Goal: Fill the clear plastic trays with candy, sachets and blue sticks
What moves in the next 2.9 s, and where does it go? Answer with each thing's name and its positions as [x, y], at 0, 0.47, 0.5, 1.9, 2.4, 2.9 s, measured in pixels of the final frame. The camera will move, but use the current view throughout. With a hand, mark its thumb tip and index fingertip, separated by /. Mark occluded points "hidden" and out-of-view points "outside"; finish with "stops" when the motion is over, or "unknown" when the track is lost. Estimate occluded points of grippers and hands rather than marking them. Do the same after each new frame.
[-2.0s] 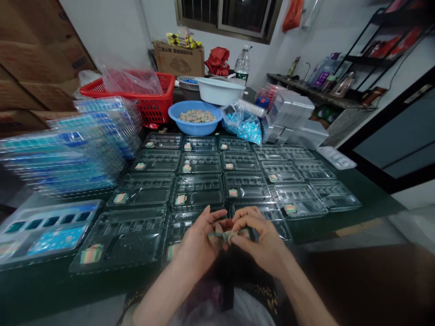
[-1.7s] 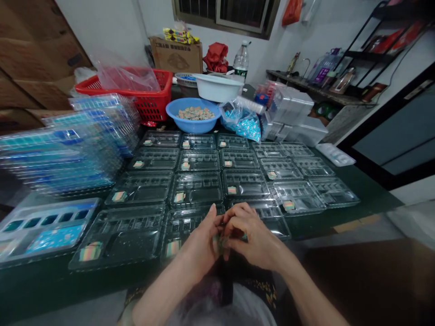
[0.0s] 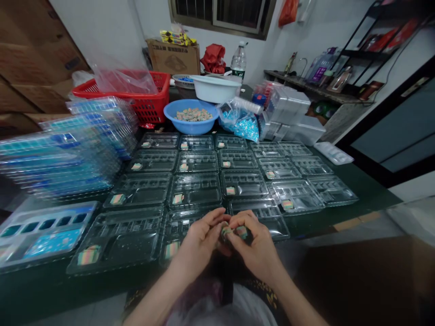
small stack of striped sachets: [226, 234] [229, 223] [229, 223] [255, 149] stops
left hand: [227, 226]/[229, 212] [228, 222]/[231, 222] [228, 221]/[231, 222] unknown
right hand: [232, 233]/[232, 233] [234, 228]/[234, 220] [234, 228]/[235, 221] [257, 148]/[260, 151] [259, 148]/[258, 148] [261, 156]/[256, 155]

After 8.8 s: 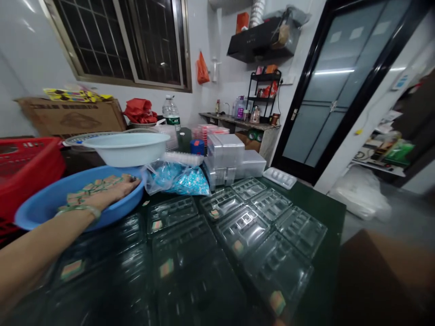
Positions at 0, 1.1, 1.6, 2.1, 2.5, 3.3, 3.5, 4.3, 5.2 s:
handful of striped sachets: hidden hidden hidden hidden [292, 290] [278, 253] [275, 252] [280, 252] [289, 258]
striped sachet: hidden outside [325, 252] hidden hidden [307, 242] [308, 241] [311, 239] [326, 232]

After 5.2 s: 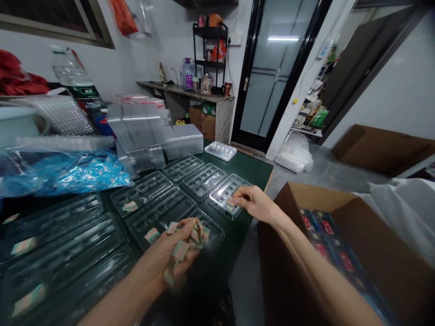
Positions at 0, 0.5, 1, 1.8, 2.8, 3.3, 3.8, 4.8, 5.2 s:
handful of striped sachets: [186, 243] [183, 247] [180, 250] [177, 252] [169, 256] [168, 260] [158, 256] [150, 259] [134, 257]
striped sachet: [231, 203] [230, 209] [228, 210] [229, 215] [225, 216] stops
striped sachet: hidden hidden hidden hidden [188, 240] [183, 243] [195, 203] [199, 194] [199, 194]
left hand: [197, 223]/[198, 225] [195, 226]/[197, 228] [193, 229]/[194, 231] [188, 232]/[192, 239] [179, 232]/[183, 238] [183, 234]/[184, 238] [172, 230]/[172, 234] [164, 234]/[164, 238] [149, 230]/[151, 233]
right hand: [232, 202]/[236, 208] [234, 205]/[232, 209] [234, 203]/[230, 207] [230, 211]/[230, 212] [193, 236]/[198, 241] [189, 239]/[193, 247] [199, 201]/[199, 204] [203, 189]/[200, 191] [203, 188]/[202, 190]

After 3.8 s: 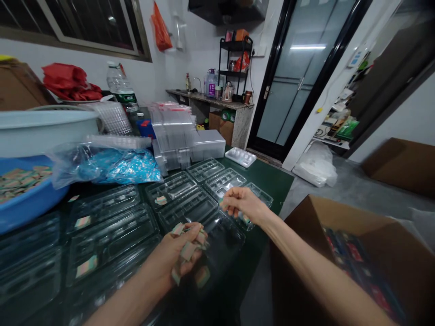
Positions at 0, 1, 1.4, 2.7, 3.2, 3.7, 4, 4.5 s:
handful of striped sachets: [190, 246] [182, 248] [171, 243] [150, 243] [167, 243] [171, 245] [172, 245] [177, 247]
striped sachet: [222, 203] [221, 195] [221, 195] [220, 194] [220, 194] [216, 198] stops
left hand: [202, 225]/[200, 228] [195, 227]/[193, 231] [183, 221]/[184, 224] [162, 222]/[161, 225] [177, 218]/[177, 222] [183, 220]/[184, 222] [183, 220]/[184, 222] [189, 220]/[188, 224]
right hand: [224, 201]/[223, 205] [225, 191]/[221, 192] [225, 190]/[223, 192] [221, 189]/[219, 194] [221, 195]/[223, 195] [183, 228]/[186, 230] [187, 222]/[188, 219] [191, 224]/[193, 224]

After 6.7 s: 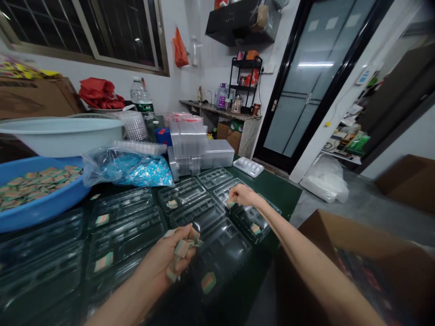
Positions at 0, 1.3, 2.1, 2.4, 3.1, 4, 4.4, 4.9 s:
handful of striped sachets: [182, 248] [181, 250] [185, 249] [182, 248] [180, 256] stops
striped sachet: hidden hidden [195, 228] [198, 224] [185, 247] [195, 238] [196, 240] [212, 214]
left hand: [193, 225]/[196, 234] [192, 227]/[196, 235] [195, 225]/[195, 232] [191, 224]/[192, 232] [195, 226]/[192, 233] [194, 234]/[195, 239] [196, 236]/[195, 242] [193, 233]/[196, 243]
right hand: [232, 200]/[231, 202] [230, 201]/[229, 204] [199, 229]/[199, 232] [200, 225]/[201, 229] [192, 248]/[190, 249] [203, 236]/[198, 235] [206, 236]/[204, 241] [215, 210]/[217, 209]

